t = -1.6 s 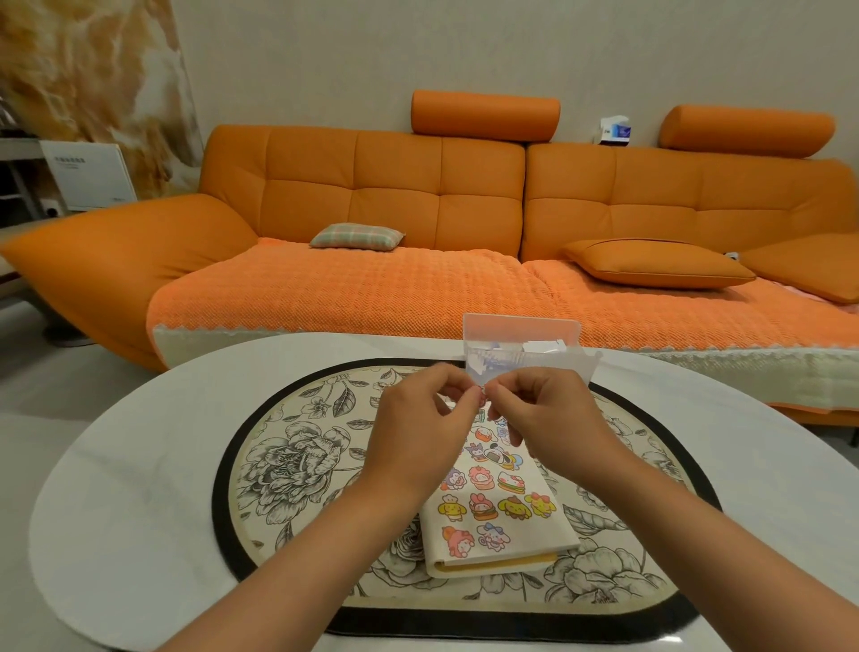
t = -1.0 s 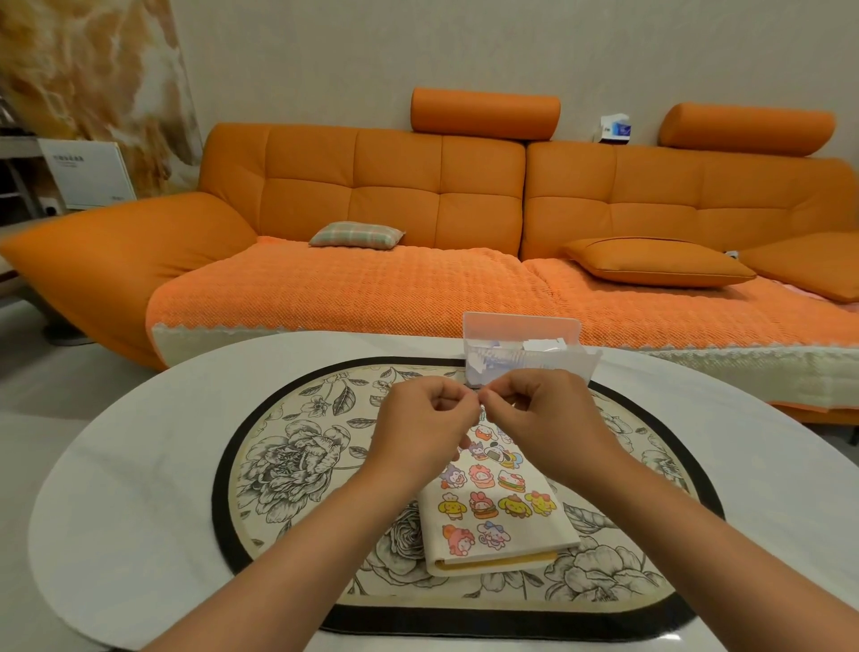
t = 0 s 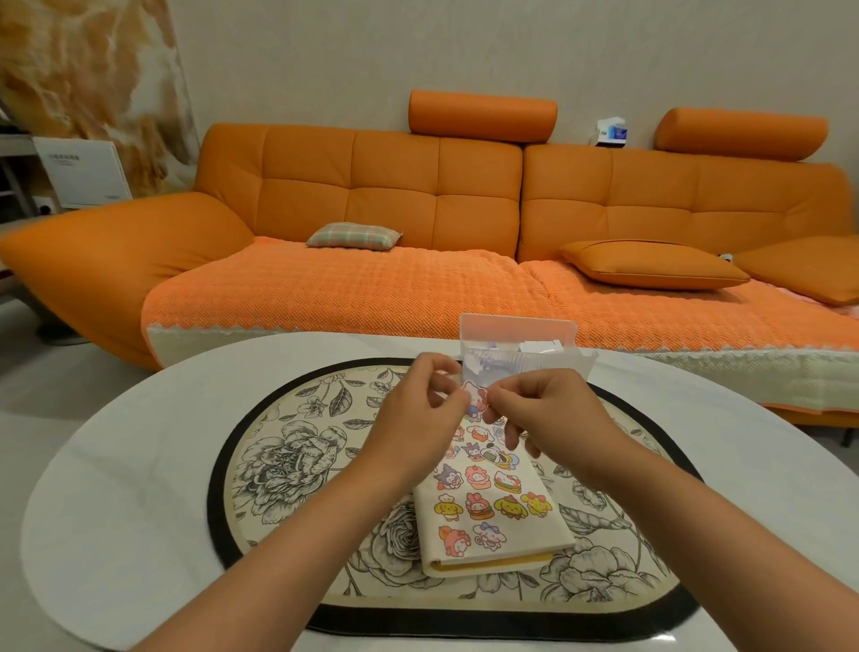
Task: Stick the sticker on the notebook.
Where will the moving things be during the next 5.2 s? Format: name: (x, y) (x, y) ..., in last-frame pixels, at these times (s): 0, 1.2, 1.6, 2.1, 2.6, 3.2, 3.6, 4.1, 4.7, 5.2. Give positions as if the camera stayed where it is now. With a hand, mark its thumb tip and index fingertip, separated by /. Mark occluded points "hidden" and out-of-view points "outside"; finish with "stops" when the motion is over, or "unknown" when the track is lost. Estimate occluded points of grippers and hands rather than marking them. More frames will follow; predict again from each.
Hello Kitty sticker: (476, 399) (483, 394) (478, 398) (465, 408) (421, 385) (439, 399) (471, 394) (492, 417) (517, 440) (518, 521)
white sticker backing paper: hidden hidden hidden (472, 401) (484, 327) hidden hidden hidden hidden hidden
left hand: (465, 385)/(468, 378) (480, 393)/(484, 399) (477, 396)/(477, 409) (457, 413)/(456, 418) (412, 396)/(411, 407) (427, 409)/(431, 422) (447, 371)/(470, 414) (483, 422)/(484, 434) (504, 445)/(506, 459) (493, 479)/(501, 463)
right hand: (489, 392)/(484, 417) (491, 385)/(483, 399) (484, 399)/(477, 408) (478, 391)/(476, 405) (491, 328)/(492, 321) (447, 424)/(450, 403) (475, 391)/(481, 402) (502, 409)/(503, 426) (524, 425)/(532, 448) (517, 509)/(536, 531)

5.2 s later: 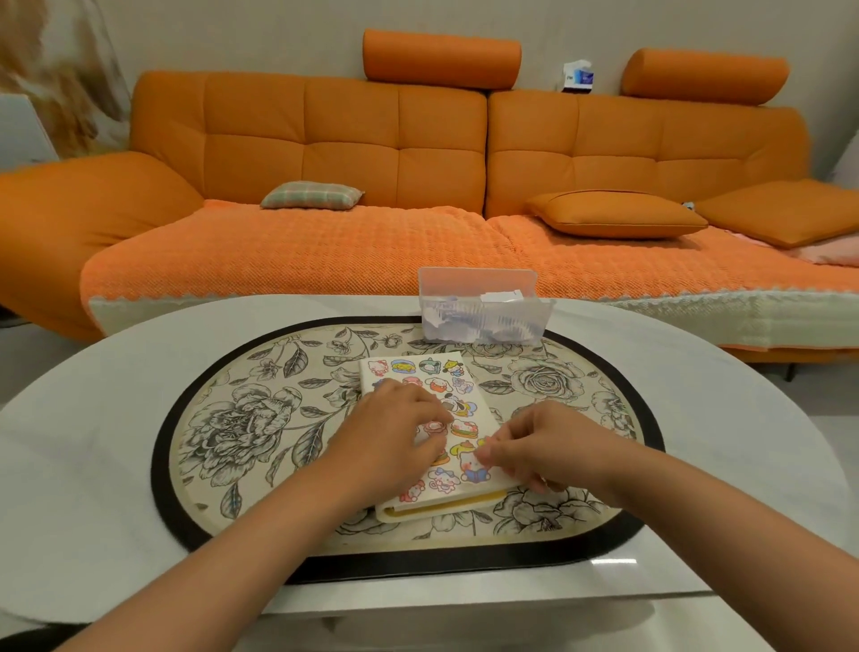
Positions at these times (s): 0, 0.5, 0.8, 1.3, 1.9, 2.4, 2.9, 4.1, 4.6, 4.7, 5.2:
left hand: (448, 426)/(457, 411) (453, 434)/(459, 417) (464, 445)/(461, 415) (468, 458)/(463, 415) (473, 474)/(475, 475) (479, 510)/(487, 483) (480, 527)/(496, 500) (458, 427)/(466, 413) (408, 390)/(412, 357) (412, 403)/(413, 361) (415, 401)/(427, 375)
right hand: (469, 452)/(490, 472) (472, 462)/(491, 479) (470, 462)/(487, 478) (471, 469)/(486, 469) (498, 482)/(469, 457) (504, 482)/(467, 459) (509, 486)/(473, 466) (484, 409)/(466, 406) (439, 376)/(417, 362) (433, 383)/(417, 370) (444, 411)/(433, 390)

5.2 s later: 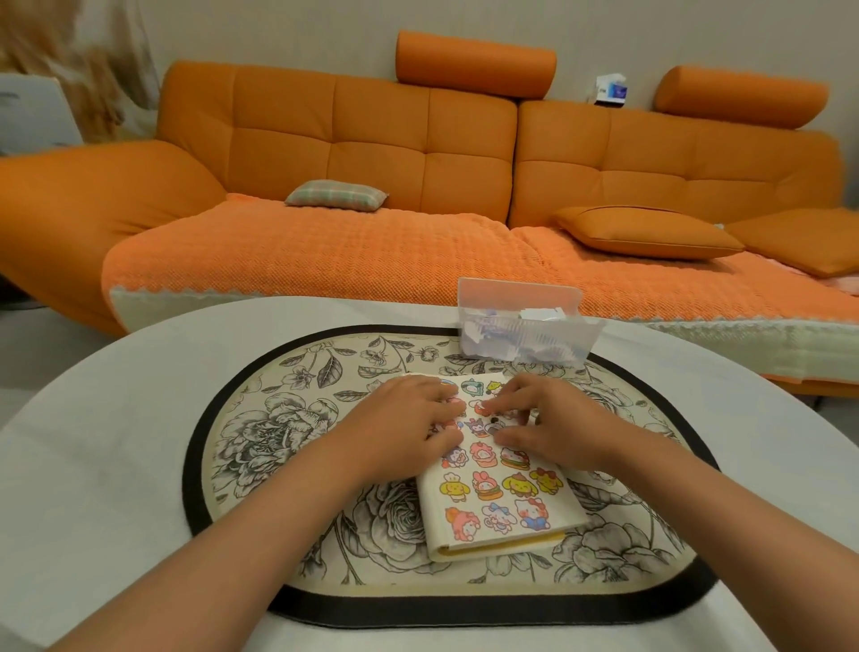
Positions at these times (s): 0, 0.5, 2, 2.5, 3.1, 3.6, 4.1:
black-eared white puppy sticker: (494, 426) (496, 428) (501, 377) (493, 364) stops
left hand: (463, 423)/(473, 395) (500, 438)/(499, 411) (505, 373)/(511, 385) (503, 357)/(503, 369) (497, 363)/(500, 373) (496, 369)/(502, 381) (491, 369)/(498, 382)
right hand: (491, 436)/(478, 411) (496, 434)/(489, 413) (510, 374)/(511, 385) (512, 360)/(506, 370) (513, 360)/(505, 374) (512, 369)/(506, 382) (509, 363)/(507, 383)

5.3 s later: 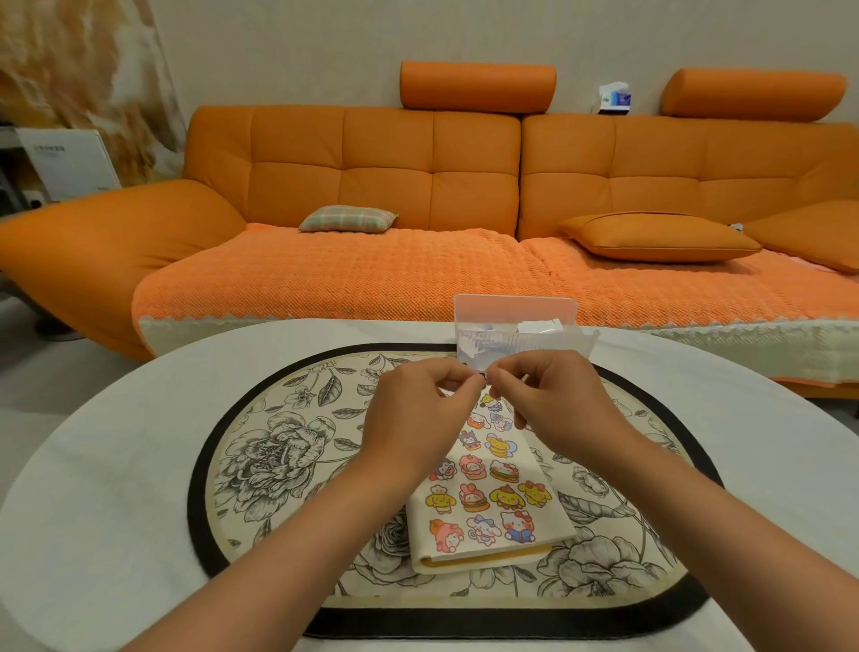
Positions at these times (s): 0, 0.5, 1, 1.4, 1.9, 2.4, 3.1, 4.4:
black-eared white puppy sticker: (483, 375) (481, 383) (480, 385) (482, 386) (479, 370) (478, 383) (488, 375) (447, 383)
left hand: (481, 374)/(485, 386) (475, 379)/(479, 392) (475, 381)/(480, 401) (478, 387)/(480, 400) (478, 375)/(485, 388) (479, 379)/(480, 380) (478, 369)/(484, 380) (435, 376)/(447, 386)
right hand: (493, 367)/(486, 387) (481, 376)/(470, 385) (488, 382)/(474, 392) (488, 388)/(481, 402) (490, 367)/(480, 386) (490, 378)/(482, 398) (492, 367)/(486, 384) (454, 374)/(451, 385)

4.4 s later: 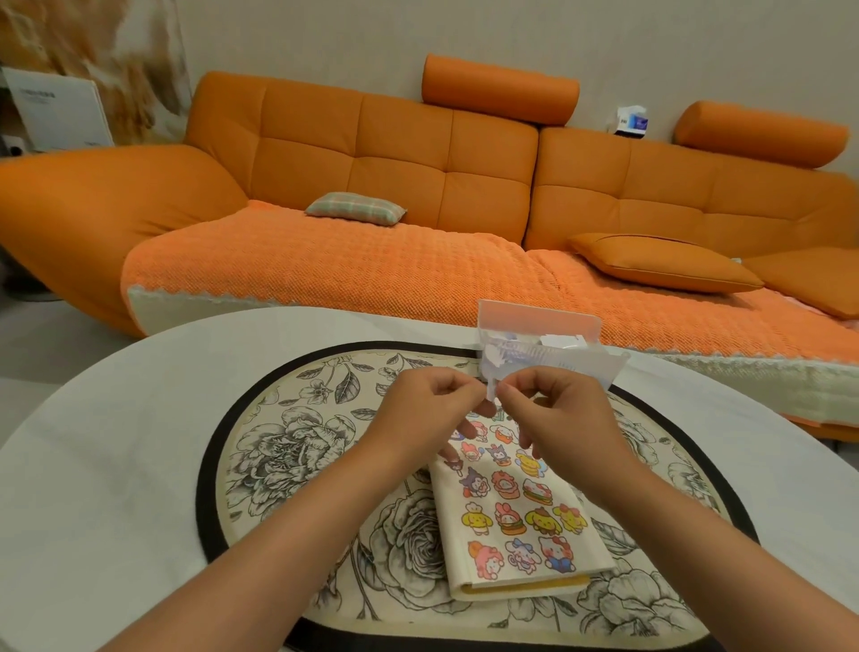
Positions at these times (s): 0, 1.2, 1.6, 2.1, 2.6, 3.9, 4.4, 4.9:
black-eared white puppy sticker: (491, 395) (479, 388) (518, 413) (545, 425) (552, 421) (581, 539) stops
left hand: (480, 387)/(491, 398) (460, 399)/(468, 420) (499, 377)/(517, 417) (552, 427)/(551, 442) (557, 421)/(555, 438) (561, 492)/(566, 480) (572, 508)/(567, 479) (587, 534)/(564, 478)
right hand: (499, 386)/(496, 398) (493, 413)/(493, 389) (529, 412)/(536, 415) (567, 425)/(554, 434) (578, 418)/(578, 428) (593, 534)/(623, 568) (589, 534)/(614, 568) (584, 533)/(617, 555)

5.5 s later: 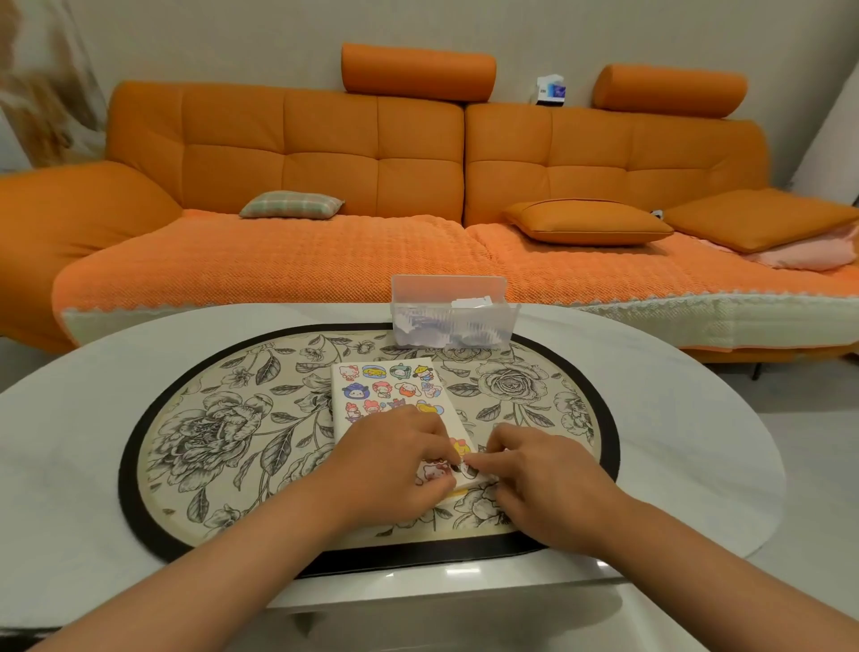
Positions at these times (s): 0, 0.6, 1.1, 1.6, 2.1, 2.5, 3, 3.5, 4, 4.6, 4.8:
left hand: (457, 470)/(461, 460) (463, 505)/(467, 467) (455, 502)/(466, 474) (438, 458)/(447, 407) (376, 395)/(373, 358) (389, 405)/(388, 355) (405, 450)/(414, 397) (399, 440)/(403, 388) (395, 454)/(384, 386) (374, 405)/(368, 361) (375, 409)/(368, 366)
right hand: (489, 474)/(455, 453) (492, 474)/(458, 454) (492, 478)/(460, 454) (470, 452)/(455, 429) (380, 393)/(374, 359) (404, 383)/(399, 353) (414, 385)/(404, 354) (415, 434)/(400, 424) (405, 442)/(394, 432) (381, 409)/(371, 369) (385, 403)/(388, 365)

